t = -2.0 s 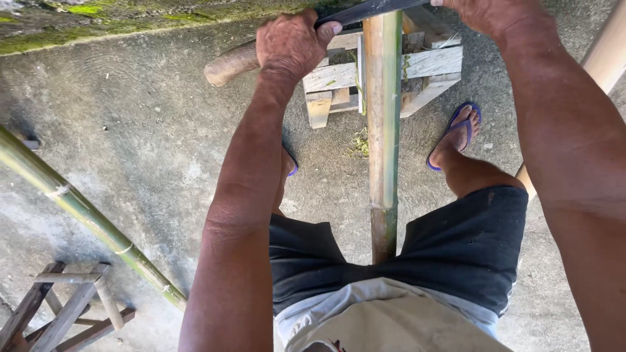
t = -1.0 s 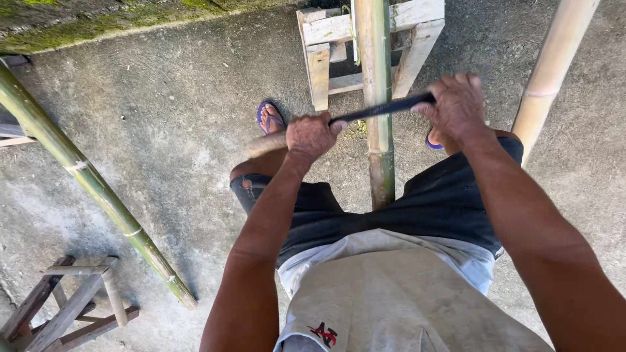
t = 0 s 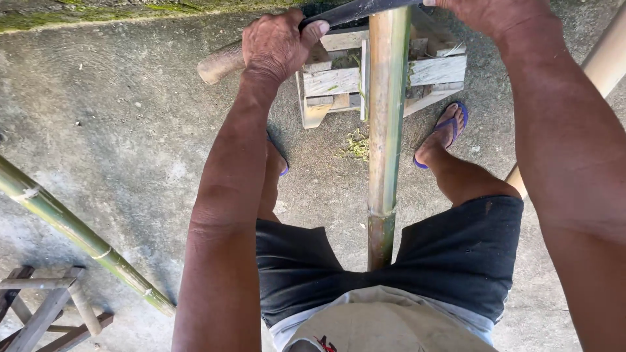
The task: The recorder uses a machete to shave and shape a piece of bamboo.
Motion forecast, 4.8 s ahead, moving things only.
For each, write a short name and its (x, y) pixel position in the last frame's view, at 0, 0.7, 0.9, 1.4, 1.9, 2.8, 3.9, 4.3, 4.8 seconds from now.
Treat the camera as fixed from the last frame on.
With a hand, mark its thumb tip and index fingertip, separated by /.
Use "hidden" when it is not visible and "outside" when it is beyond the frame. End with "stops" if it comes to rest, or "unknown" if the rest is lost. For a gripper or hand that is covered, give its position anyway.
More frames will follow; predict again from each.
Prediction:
machete with wooden handle: (352, 12) (370, 137) (373, 176) (373, 204) (370, 2) (385, 95) (366, 22) (374, 124) (371, 132)
left hand: (328, 26)/(301, 29) (336, 154)/(309, 152) (339, 191)/(313, 187) (332, 214)/(312, 207) (333, 29)/(300, 35) (339, 122)/(314, 120) (321, 50)/(294, 49) (332, 148)/(305, 152) (331, 146)/(306, 151)
right hand: (424, 2)/outside (415, 144)/(445, 123) (412, 181)/(443, 172) (421, 213)/(446, 193) (455, 11)/outside (441, 93)/(470, 76) (438, 20)/(459, 4) (426, 123)/(457, 111) (427, 139)/(449, 117)

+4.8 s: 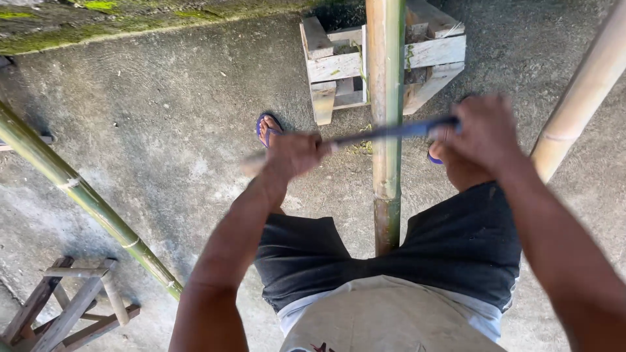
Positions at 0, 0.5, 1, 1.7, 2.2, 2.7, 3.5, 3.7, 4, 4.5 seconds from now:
machete with wooden handle: (377, 134) (374, 21) (387, 135) (406, 69) (403, 18) (407, 132) (405, 192) (409, 208) (369, 129) (297, 127)
left hand: (338, 146)/(315, 152) (333, 51)/(306, 59) (346, 156)/(325, 155) (355, 90)/(324, 97) (364, 44)/(335, 50) (374, 156)/(350, 159) (367, 211)/(346, 204) (367, 222)/(350, 216) (345, 203)/(337, 201) (334, 181)/(323, 178)
right hand: (431, 141)/(454, 120) (441, 8)/(457, 4) (434, 133)/(464, 112) (460, 72)/(485, 60) (467, 13)/(487, 3) (463, 123)/(489, 103) (462, 202)/(483, 178) (458, 207)/(493, 178) (386, 209)/(413, 180) (367, 194)/(370, 175)

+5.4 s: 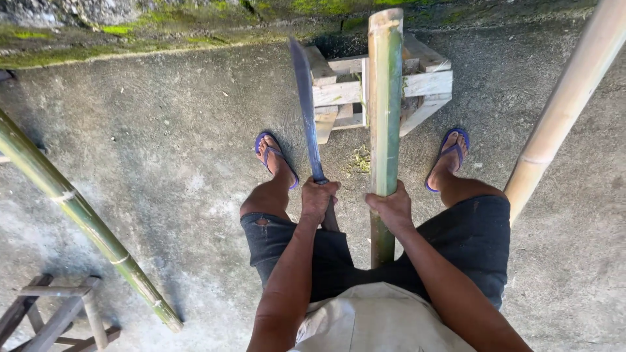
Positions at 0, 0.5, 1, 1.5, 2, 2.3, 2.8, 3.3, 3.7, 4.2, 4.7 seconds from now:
machete with wooden handle: (311, 135) (309, 154) (364, 89) (374, 2) outside (376, 54) (378, 138) (374, 208) (376, 104) (371, 15) (382, 103)
left hand: (339, 183)/(328, 182) (338, 199)/(326, 199) (329, 132)/(319, 138) (339, 20)/(319, 36) (347, 18)/(322, 35) (350, 72)/(325, 84) (351, 157)/(329, 158) (351, 225)/(330, 225) (342, 123)/(315, 133) (347, 28)/(320, 43) (349, 119)/(327, 121)
right hand: (365, 197)/(384, 184) (365, 208)/(380, 191) (399, 101)/(424, 63) outside outside (425, 49)/(450, 24) (422, 130)/(447, 106) (417, 200)/(436, 182) (420, 101)/(436, 83) (431, 9)/(449, 3) (422, 100)/(450, 77)

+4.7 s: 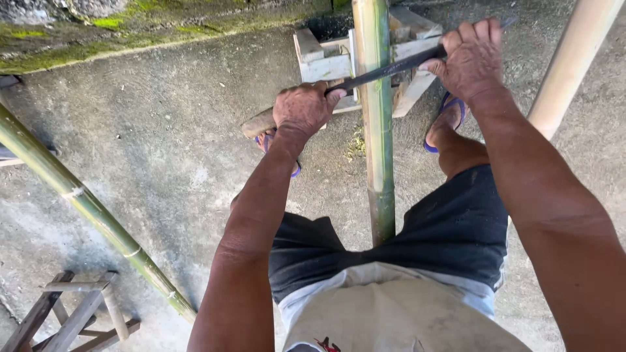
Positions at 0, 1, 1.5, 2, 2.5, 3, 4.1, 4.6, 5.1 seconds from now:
machete with wooden handle: (377, 74) (369, 123) outside outside (360, 49) (361, 121) (355, 62) (350, 5) outside
left hand: (343, 92)/(321, 97) (337, 138)/(313, 147) (318, 9)/(297, 19) (317, 12)/(296, 22) (323, 70)/(301, 77) (327, 140)/(307, 141) (320, 79)/(295, 93) (318, 24)/(292, 35) (320, 7)/(296, 22)
right hand: (420, 70)/(448, 43) (411, 119)/(432, 98) unknown

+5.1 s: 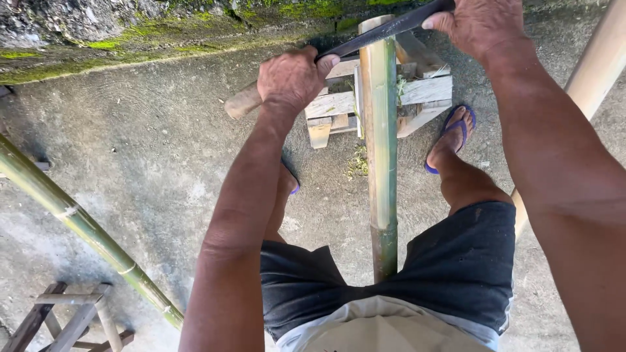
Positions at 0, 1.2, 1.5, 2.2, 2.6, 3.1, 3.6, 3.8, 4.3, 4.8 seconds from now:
machete with wooden handle: (370, 37) (378, 50) (378, 60) (378, 68) (381, 125) (379, 203) (382, 241) (381, 235) (382, 249) (388, 241)
left hand: (341, 61)/(313, 70) (342, 72)/(315, 81) (339, 74)/(315, 72) (343, 91)/(318, 96) (347, 154)/(327, 155) (355, 227)/(334, 223) (359, 264)/(338, 257) (357, 259)/(337, 251) (356, 267)/(338, 254) (365, 264)/(344, 256)
right hand: (426, 30)/(451, 4) (423, 47)/(450, 19) (423, 58)/(448, 35) (422, 62)/(445, 36) (421, 122)/(446, 93) (423, 195)/(442, 173) (424, 235)/(441, 213) (423, 227)/(440, 207) (427, 243)/(443, 223) (437, 233)/(452, 215)

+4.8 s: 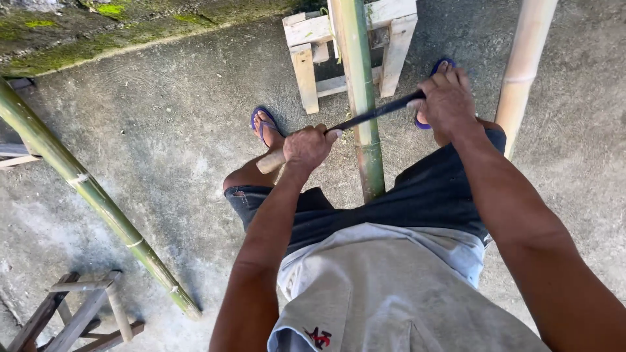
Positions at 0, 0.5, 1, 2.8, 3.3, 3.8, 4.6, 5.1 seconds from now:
machete with wooden handle: (364, 117) (362, 132) (364, 130) outside (338, 14) outside (348, 99) outside
left hand: (342, 135)/(325, 141) (343, 138)/(326, 140) (341, 142)/(325, 145) outside (303, 26)/(286, 52) outside (311, 136)/(296, 132) (266, 16)/(260, 15)
right hand: (409, 103)/(421, 85) (409, 123)/(423, 109) (412, 120)/(423, 107) unknown

